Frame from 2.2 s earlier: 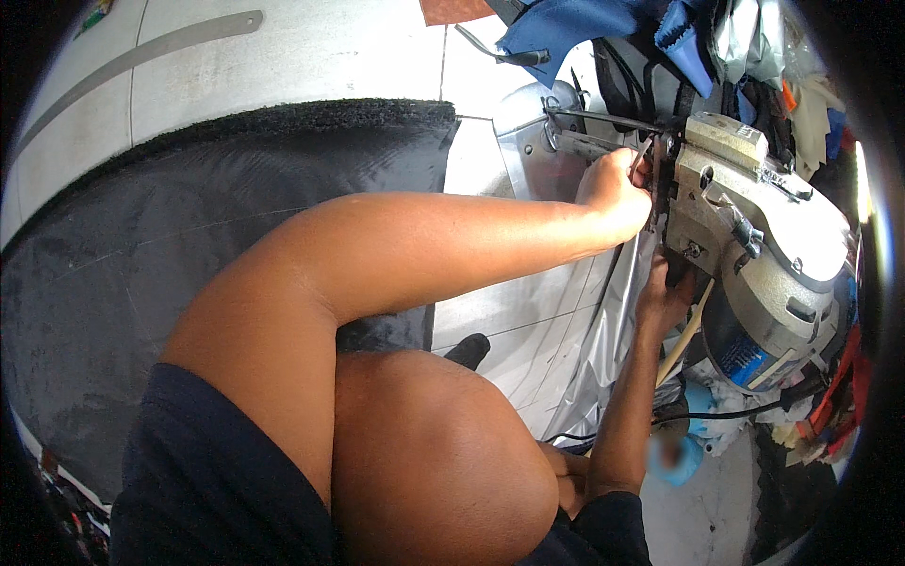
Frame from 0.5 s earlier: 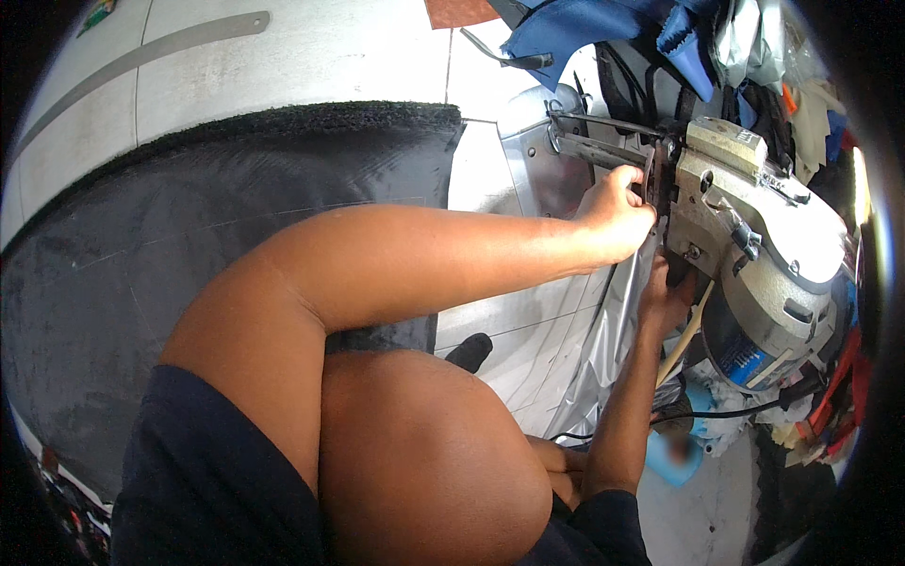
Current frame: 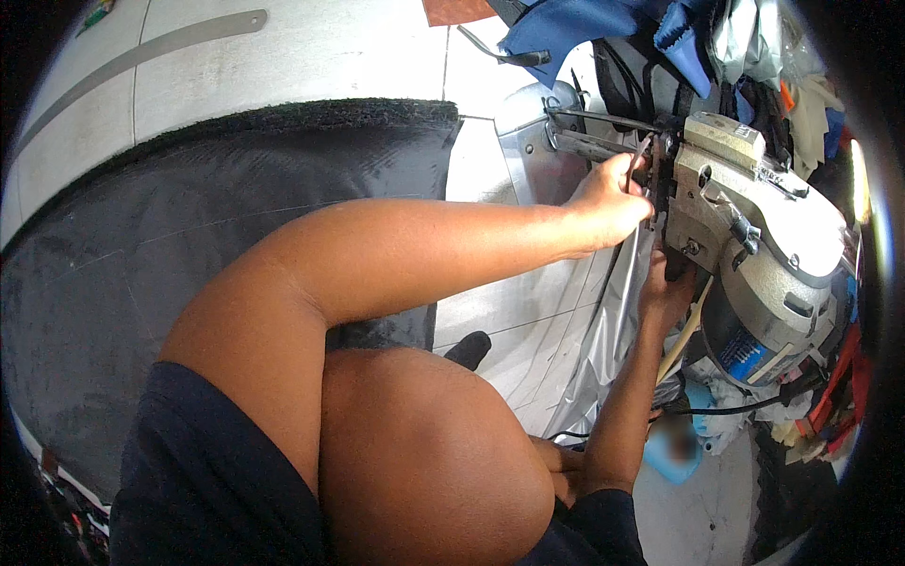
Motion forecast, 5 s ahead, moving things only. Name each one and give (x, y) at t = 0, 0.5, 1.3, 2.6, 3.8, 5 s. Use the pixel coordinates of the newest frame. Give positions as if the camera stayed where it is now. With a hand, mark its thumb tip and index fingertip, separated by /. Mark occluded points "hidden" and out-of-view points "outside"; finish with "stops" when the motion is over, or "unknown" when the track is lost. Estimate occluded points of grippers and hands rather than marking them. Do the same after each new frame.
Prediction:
left hand: (651, 208)/(642, 169) (649, 192)/(649, 187) (652, 204)/(653, 186) (632, 190)/(630, 185) (640, 181)/(639, 175) (651, 197)/(650, 183)

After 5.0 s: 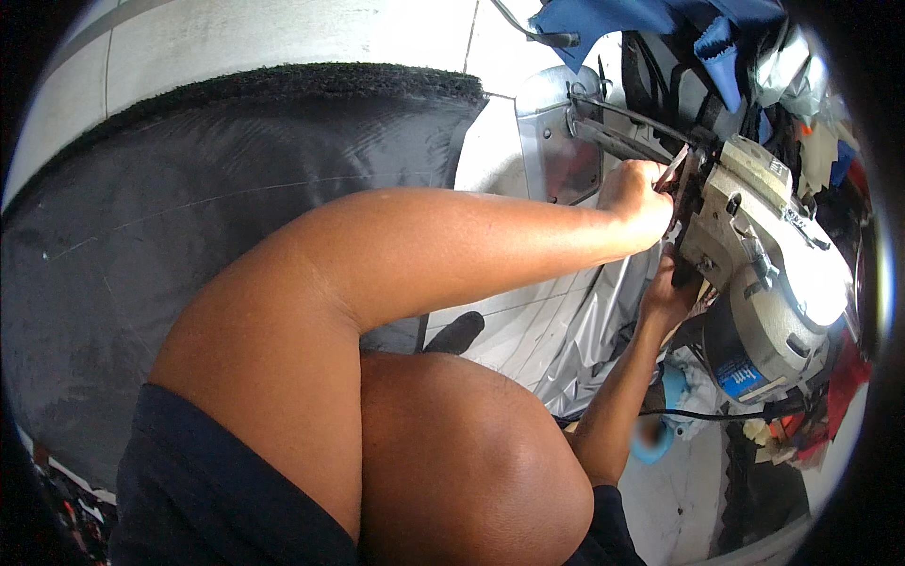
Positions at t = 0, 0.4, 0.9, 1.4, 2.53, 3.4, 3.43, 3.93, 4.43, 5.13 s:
thin brown abrasive belt loop: (674, 166) (675, 164) (676, 161) (663, 160) (666, 148) (666, 169) (666, 168) (670, 173) (667, 171) (677, 142)
left hand: (668, 202)/(668, 186) (674, 200)/(679, 190) (670, 198)/(677, 203) (659, 195)/(654, 195) (670, 163)/(666, 139) (663, 209)/(657, 186) (662, 204)/(656, 185) (666, 193)/(660, 200) (657, 205)/(650, 209) (670, 136)/(671, 118)
right hand: (668, 250)/(689, 251) (668, 250)/(689, 254) (666, 249)/(688, 254) (660, 242)/(684, 242) (649, 234)/(687, 236) stops

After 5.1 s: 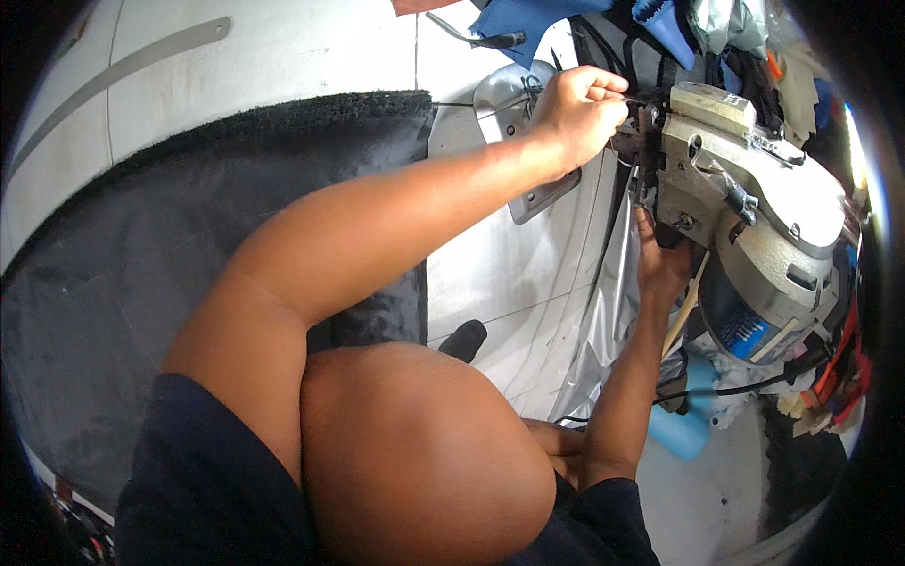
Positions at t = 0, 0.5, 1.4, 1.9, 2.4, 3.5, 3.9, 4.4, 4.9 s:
thin brown abrasive belt loop: (632, 110) (636, 138) (631, 151) (628, 151) (625, 151) (635, 155) stops
left hand: (622, 105)/(623, 89) (635, 100)/(634, 94) (634, 119)/(631, 101) (625, 189)/(620, 185) (621, 191)/(615, 187) (630, 193)/(632, 190) (629, 197)/(626, 189) (630, 203)/(628, 191) (633, 203)/(633, 189)
right hand: (631, 214)/(676, 211) (621, 183)/(651, 172) (620, 183)/(632, 190) (601, 210)/(614, 193) (637, 224)/(679, 229) (636, 205)/(682, 200) (635, 203)/(681, 197) stops

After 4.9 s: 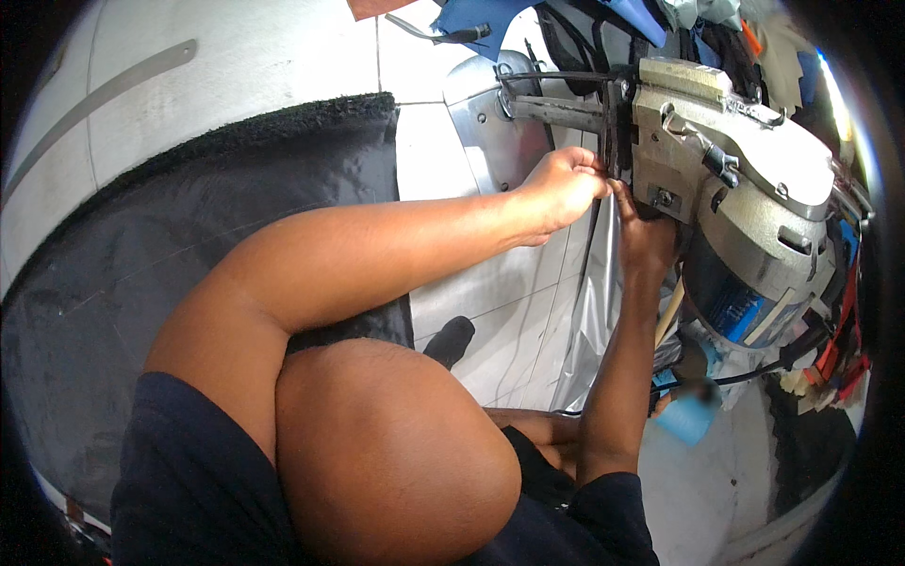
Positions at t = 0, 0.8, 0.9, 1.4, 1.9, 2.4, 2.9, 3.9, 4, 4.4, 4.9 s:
left hand: (610, 188)/(610, 173) (603, 173)/(608, 157) (609, 175)/(613, 165) (603, 172)/(603, 177) (602, 170)/(603, 170) (602, 184)/(601, 170) (598, 176)/(601, 154) (605, 215)/(593, 158) (600, 212)/(588, 158) (597, 214)/(581, 154) (533, 127)/(531, 120)
right hand: (613, 182)/(659, 182) (612, 181)/(658, 183) (612, 184)/(657, 186) (613, 183)/(657, 187) (610, 187)/(661, 180) (614, 184)/(659, 180) (603, 194)/(648, 181) (605, 188)/(650, 177) (603, 188)/(646, 180) (599, 187)/(656, 179) (585, 188)/(625, 209)

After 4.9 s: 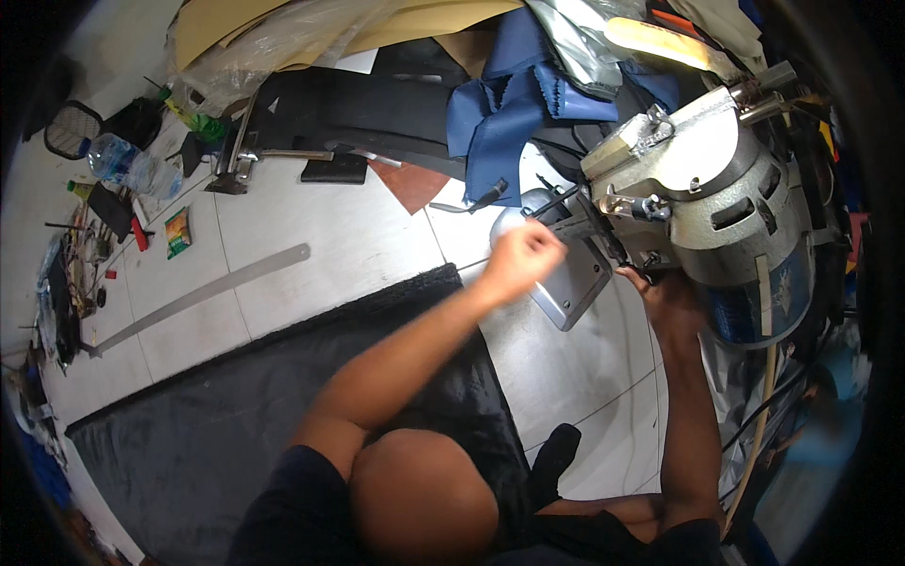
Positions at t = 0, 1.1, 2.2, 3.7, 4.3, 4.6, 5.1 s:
thin brown abrasive belt loop: hidden hidden (431, 146) (608, 221) stops
left hand: (556, 251)/(555, 245) (357, 116)/(356, 109) (418, 147)/(416, 142) (604, 241)/(586, 223) (599, 244)/(583, 232) (601, 239)/(584, 225) (596, 232)/(577, 215)
right hand: (622, 277)/(666, 276) (627, 273)/(667, 232) (636, 275)/(677, 241) (632, 272)/(674, 242) (628, 272)/(675, 242) (638, 269)/(682, 246) (634, 271)/(681, 235)

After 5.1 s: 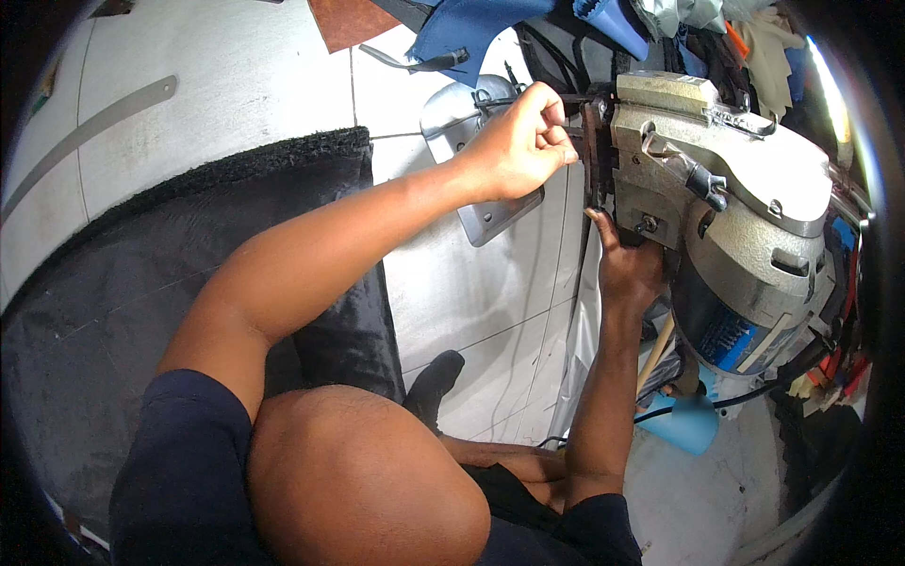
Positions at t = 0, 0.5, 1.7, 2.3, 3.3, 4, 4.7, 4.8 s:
left hand: (570, 154)/(556, 125) (579, 157)/(568, 126) (580, 164)/(566, 138) (591, 173)/(580, 164) (582, 199)/(587, 169) (565, 185)/(568, 172) (583, 171)/(583, 177) (582, 171)/(583, 177)

